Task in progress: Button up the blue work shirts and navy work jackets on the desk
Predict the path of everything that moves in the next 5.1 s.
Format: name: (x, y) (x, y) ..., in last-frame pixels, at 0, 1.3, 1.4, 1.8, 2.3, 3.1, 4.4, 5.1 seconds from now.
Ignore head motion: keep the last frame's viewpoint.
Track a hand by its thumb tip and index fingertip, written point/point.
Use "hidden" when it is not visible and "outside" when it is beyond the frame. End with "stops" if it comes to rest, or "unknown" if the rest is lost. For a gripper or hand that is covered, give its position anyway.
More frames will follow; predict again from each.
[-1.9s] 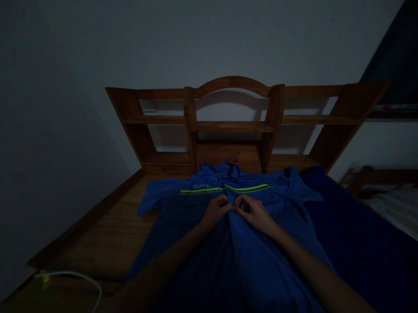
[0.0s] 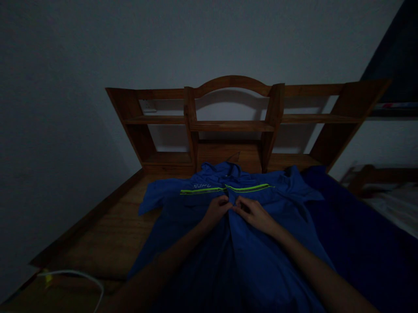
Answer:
blue work shirt with neon yellow stripe: (231, 227) (232, 228) (232, 227) (232, 238) (234, 247) (238, 248) (240, 244) (238, 239)
left hand: (231, 205)/(229, 208) (233, 203)/(232, 205) (234, 203)/(233, 205) (228, 206)/(229, 212) (230, 253)/(234, 247) (236, 254)/(240, 253) (240, 250)/(244, 248) (243, 245)/(241, 247)
right hand: (236, 208)/(237, 210) (239, 201)/(240, 208) (242, 196)/(242, 205) (253, 240)/(243, 238) (254, 271)/(240, 258) (257, 262)/(248, 250) (255, 251)/(249, 251) (249, 249)/(249, 249)

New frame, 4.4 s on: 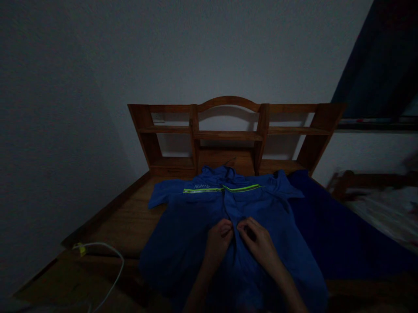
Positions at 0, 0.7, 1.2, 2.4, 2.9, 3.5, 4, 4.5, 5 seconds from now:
blue work shirt with neon yellow stripe: (231, 226) (231, 223) (230, 224) (230, 230) (229, 217) (231, 208) (232, 218) stops
right hand: (242, 229)/(238, 230) (239, 230)/(239, 230) (240, 229)/(239, 230) (295, 215)/(300, 214) unknown

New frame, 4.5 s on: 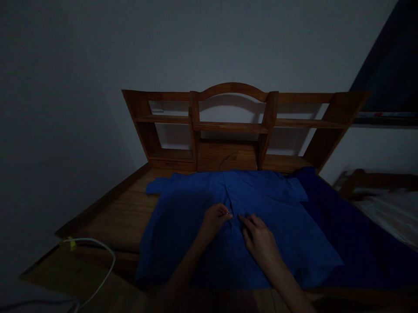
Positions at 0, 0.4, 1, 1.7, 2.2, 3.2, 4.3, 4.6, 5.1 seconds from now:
left hand: (232, 216)/(230, 214) (230, 211)/(230, 211) (232, 217)/(234, 215) (231, 219)/(234, 217) (232, 214)/(233, 215) (233, 217)/(232, 214) (234, 217)/(234, 217) (233, 215)/(233, 225) (231, 216)/(234, 223)
right hand: (247, 229)/(239, 218) (246, 226)/(239, 219) (248, 214)/(242, 208) (240, 218)/(236, 217) (238, 220)/(238, 219) (241, 220)/(237, 220) (245, 224)/(235, 218) (245, 224)/(235, 216) (242, 220)/(237, 220)

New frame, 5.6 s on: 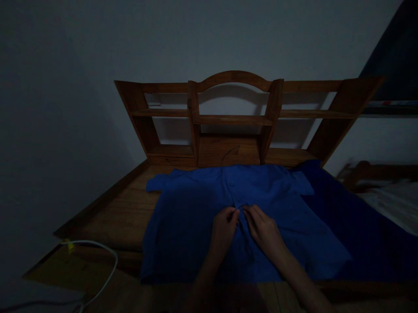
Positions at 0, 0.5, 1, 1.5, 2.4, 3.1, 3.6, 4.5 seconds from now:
left hand: (239, 211)/(241, 217) (238, 216)/(240, 217) (240, 215)/(240, 217) (240, 217)/(242, 216) (244, 229)/(247, 214) (246, 252)/(250, 232) (252, 263)/(253, 262) (256, 253)/(256, 247)
right hand: (248, 216)/(242, 209) (249, 218)/(240, 206) (247, 216)/(241, 208) (247, 217)/(241, 209) (262, 245)/(257, 230) (264, 268)/(257, 256) (264, 257)/(259, 254) (272, 259)/(264, 250)

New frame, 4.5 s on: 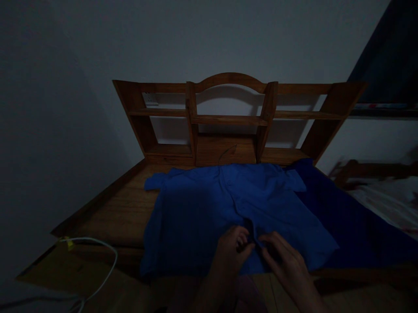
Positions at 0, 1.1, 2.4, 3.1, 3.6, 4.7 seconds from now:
left hand: (252, 245)/(252, 240) (249, 241)/(252, 240) (248, 238)/(243, 236) (247, 238)/(245, 233) (250, 240)/(248, 233) (253, 242)/(250, 232)
right hand: (266, 250)/(259, 242) (263, 256)/(254, 241) (255, 240)/(253, 239) (257, 240)/(254, 241) (257, 243)/(255, 241) (259, 235)/(259, 244)

